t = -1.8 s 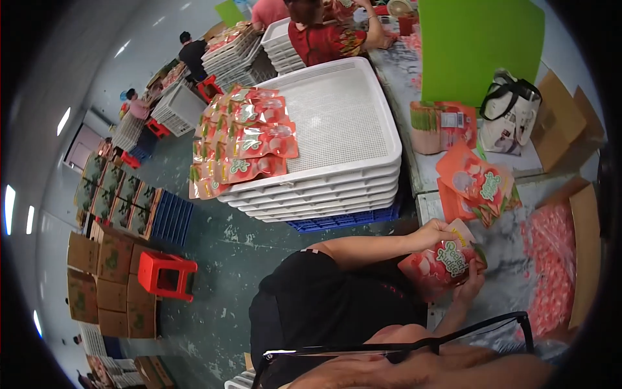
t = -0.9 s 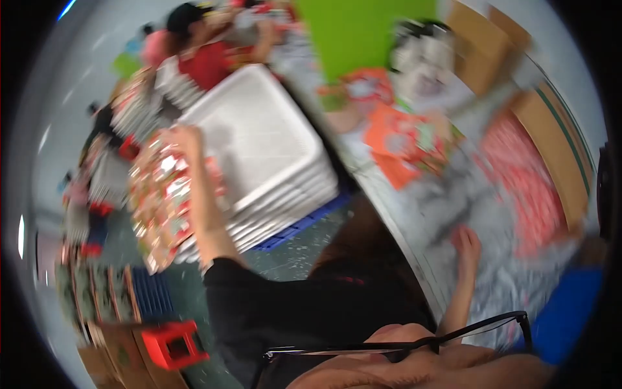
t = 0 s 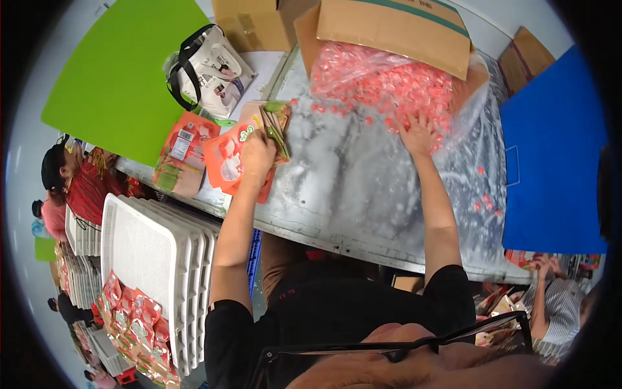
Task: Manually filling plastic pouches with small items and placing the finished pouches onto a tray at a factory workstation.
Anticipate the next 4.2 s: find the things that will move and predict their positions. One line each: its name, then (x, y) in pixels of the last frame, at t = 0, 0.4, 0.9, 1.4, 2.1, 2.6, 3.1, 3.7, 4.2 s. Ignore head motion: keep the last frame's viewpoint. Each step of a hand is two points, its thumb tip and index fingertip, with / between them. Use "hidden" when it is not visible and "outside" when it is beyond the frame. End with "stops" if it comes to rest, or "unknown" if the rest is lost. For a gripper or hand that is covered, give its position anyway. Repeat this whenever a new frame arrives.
red printed candy pouch: (243, 148) (289, 187) (304, 200) (317, 225) (302, 236) (289, 236) (288, 236) (290, 230) (310, 214)
handful of wrapped pink candies: hidden hidden hidden hidden (360, 173) (350, 195) (347, 198) (345, 204) (343, 204)
left hand: (270, 135)/(261, 136) (317, 206)/(306, 205) (326, 212)/(322, 217) (328, 241)/(327, 202) (302, 246)/(312, 214) (292, 243)/(296, 208) (291, 244)/(294, 208) (293, 241)/(291, 204) (319, 231)/(318, 195)
right hand: (397, 124)/(411, 110) (378, 164)/(388, 143) (329, 234)/(328, 226) (322, 249)/(319, 235) (338, 183)/(345, 163) (381, 188)/(383, 178) (354, 206)/(358, 187) (335, 208)/(335, 197) (350, 187)/(345, 186)

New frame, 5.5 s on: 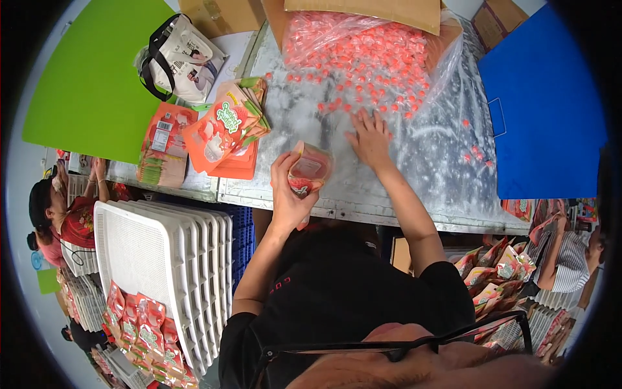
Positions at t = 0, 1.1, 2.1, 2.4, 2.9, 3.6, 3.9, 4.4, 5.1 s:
red printed candy pouch: (308, 175) (286, 184) (293, 183) (301, 176) (285, 181) stops
handful of wrapped pink candies: (369, 129) (343, 161) (312, 169) (304, 163) hidden hidden hidden hidden hidden
handful of wrapped pink candies: hidden hidden hidden hidden (332, 97) (358, 160) stops
left hand: (313, 187)/(297, 155) (294, 192)/(273, 164) (315, 195)/(298, 160) (315, 189)/(293, 155) (295, 193)/(269, 163) (300, 195)/(276, 165) (300, 197)/(277, 167) (301, 196)/(281, 166) (297, 196)/(275, 166)
right hand: (350, 130)/(355, 113) (345, 159)/(344, 134) (304, 165)/(308, 159) (316, 149)/(303, 152) (316, 110)/(325, 92) (377, 146)/(379, 128) (364, 141)/(363, 124) (364, 139)/(361, 124) (371, 154)/(372, 133)

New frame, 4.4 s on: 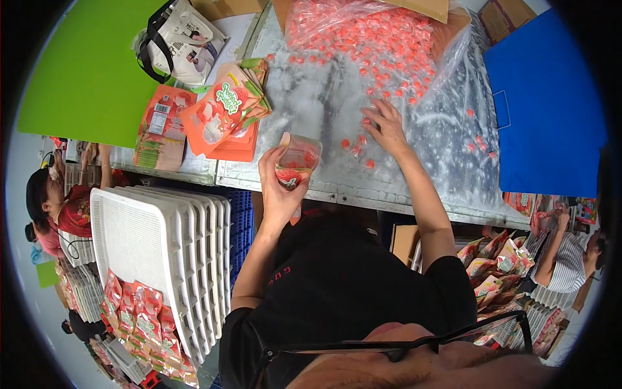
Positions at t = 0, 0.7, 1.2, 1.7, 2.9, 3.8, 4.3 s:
red printed candy pouch: (295, 166) (290, 166) (294, 165) (292, 164) (321, 144) (312, 180) (314, 174)
handful of wrapped pink candies: (360, 146) (360, 146) (360, 146) (362, 144) (316, 143) hidden hidden
left hand: (303, 179)/(284, 148) (299, 179)/(278, 147) (302, 179)/(283, 147) (300, 176)/(280, 146) (339, 158)/(303, 124) (326, 187)/(324, 154) (323, 178)/(323, 157)
right hand: (368, 124)/(366, 109) (374, 139)/(377, 118) (408, 130)/(408, 122) (361, 153)/(363, 129) (356, 113)/(347, 110) (332, 184)/(331, 180) (321, 178)/(332, 172)

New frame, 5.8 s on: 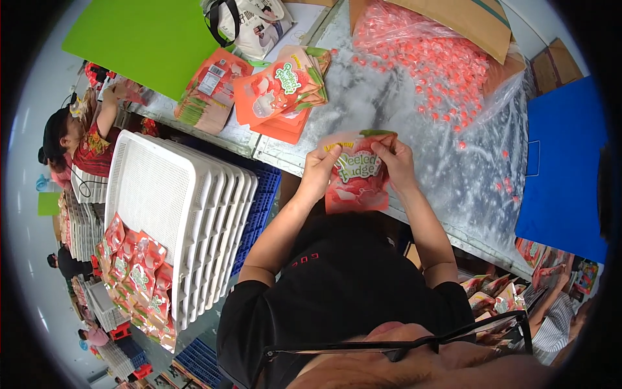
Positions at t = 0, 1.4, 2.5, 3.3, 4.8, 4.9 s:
red printed candy pouch: (357, 172) (288, 181) (134, 239) stops
red printed candy pouch: (276, 88) (276, 88) (272, 89) (324, 153) (348, 184) (347, 181)
left hand: (339, 147)/(350, 149) (274, 146)/(288, 145) (309, 65)/(291, 70) (348, 146)/(337, 148) (348, 203)/(383, 163) (351, 198)/(379, 157)
right hand: (373, 144)/(368, 143) (320, 122)/(311, 117) (387, 145)/(383, 143) (361, 158)/(357, 145) (352, 203)/(356, 199) (355, 199)/(360, 192)

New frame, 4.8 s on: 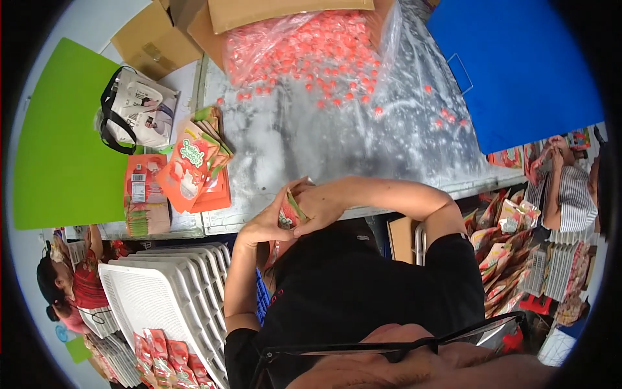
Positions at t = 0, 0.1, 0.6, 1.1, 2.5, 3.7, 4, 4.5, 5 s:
red printed candy pouch: (290, 214) (287, 213) (271, 205) (265, 214) (263, 217) (278, 204) (277, 195) (272, 193) (258, 205)
handful of wrapped pink candies: hidden hidden hidden (310, 110) (319, 153) (284, 179) (281, 171) hidden hidden
handful of wrapped pink candies: hidden hidden hidden hidden hidden (350, 98) (350, 98) (359, 89) (314, 143)
left hand: (293, 236)/(305, 181) (294, 229)/(298, 178) (278, 215)/(268, 179) (273, 222)/(257, 190) (273, 226)/(254, 192) (293, 209)/(272, 174) (292, 205)/(269, 169) (287, 202)/(256, 175) (273, 213)/(243, 190)
right hand: (297, 233)/(302, 225) (297, 229)/(301, 218) (302, 206)/(289, 194) (302, 138)/(298, 115) (324, 153)/(316, 137) (276, 174)/(274, 170) (279, 169)/(273, 158) (342, 87)/(351, 71) (346, 104)/(328, 101)

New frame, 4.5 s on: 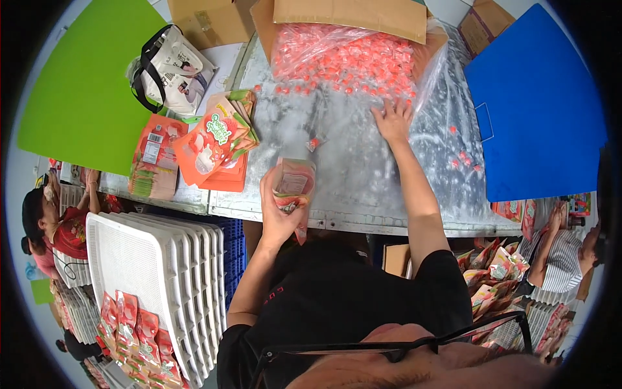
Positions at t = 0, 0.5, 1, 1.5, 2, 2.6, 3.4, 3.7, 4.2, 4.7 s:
red printed candy pouch: (293, 190) (274, 198) (262, 200) (260, 201) (261, 202) (264, 202) (283, 187) (256, 186) (255, 204) (262, 208)
handful of wrapped pink candies: (392, 115) (337, 154) (323, 172) (321, 176) (308, 181) (310, 182) (291, 171) hidden hidden hidden
handful of wrapped pink candies: hidden hidden hidden hidden hidden hidden hidden hidden (304, 99) (328, 137)
left hand: (302, 202)/(280, 168) (285, 209)/(261, 180) (274, 211)/(250, 185) (271, 209)/(247, 185) (273, 212)/(250, 185) (271, 212)/(250, 178) (291, 204)/(272, 166) (275, 198)/(242, 173) (269, 213)/(244, 190) (274, 218)/(249, 189)
right hand: (375, 109)/(386, 96) (377, 126)/(360, 118) (333, 178)/(332, 152) (333, 173)/(330, 153) (307, 200)/(298, 184) (301, 192)/(299, 184) (293, 155)/(284, 156) (287, 141)/(286, 123) (295, 112)/(293, 96) (360, 124)/(353, 112)

